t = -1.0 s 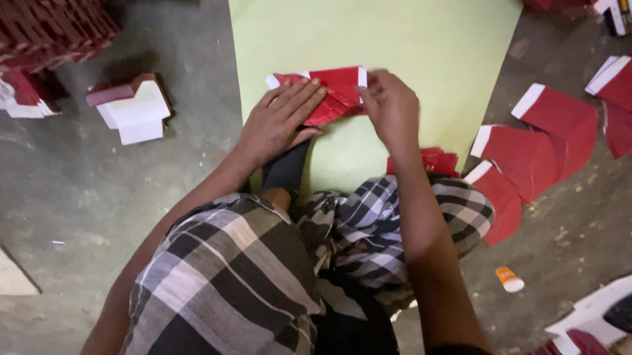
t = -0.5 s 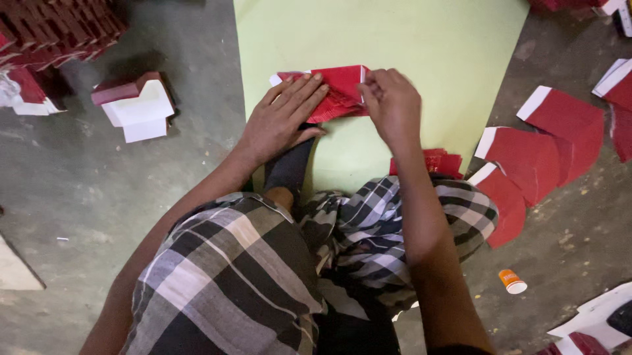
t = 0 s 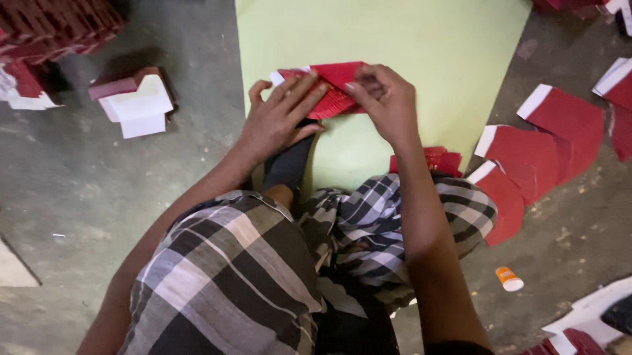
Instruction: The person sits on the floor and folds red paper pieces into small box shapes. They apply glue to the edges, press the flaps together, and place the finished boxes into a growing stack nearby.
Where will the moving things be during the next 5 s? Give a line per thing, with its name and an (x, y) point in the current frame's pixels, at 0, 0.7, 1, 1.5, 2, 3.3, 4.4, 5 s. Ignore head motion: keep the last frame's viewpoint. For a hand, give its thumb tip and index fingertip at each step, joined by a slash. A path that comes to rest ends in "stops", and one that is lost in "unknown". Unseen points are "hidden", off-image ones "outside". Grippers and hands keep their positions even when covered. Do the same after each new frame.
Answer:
left hand: (321, 132)/(322, 88) (320, 127)/(319, 83) (319, 128)/(317, 82) (315, 126)/(313, 81) (307, 114)/(314, 81) (298, 108)/(308, 76) (300, 105)/(305, 80) (306, 110)/(308, 85)
right hand: (355, 82)/(361, 71) (353, 79)/(360, 66) (349, 81)/(356, 67) (344, 78)/(353, 65) (342, 78)/(349, 62) (340, 72)/(347, 60) (337, 77)/(344, 60) (340, 81)/(346, 66)

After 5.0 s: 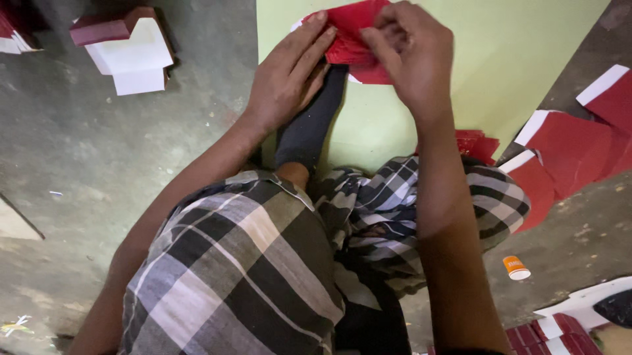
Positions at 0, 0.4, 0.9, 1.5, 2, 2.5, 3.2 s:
stack of red paper box blanks: (354, 39) (349, 38) (349, 39) (348, 35) (361, 39) (380, 54) (388, 59)
left hand: (322, 69)/(328, 37) (320, 66)/(323, 37) (322, 64)/(321, 34) (343, 48)/(336, 3) (353, 47)/outside (384, 57)/(383, 2) (362, 83)/(378, 41)
right hand: (368, 34)/(379, 14) (363, 35)/(376, 15) (359, 35)/(371, 10) (357, 48)/(367, 22) (346, 44)/(383, 19) (404, 60)/(415, 86) (433, 80)/(445, 66)

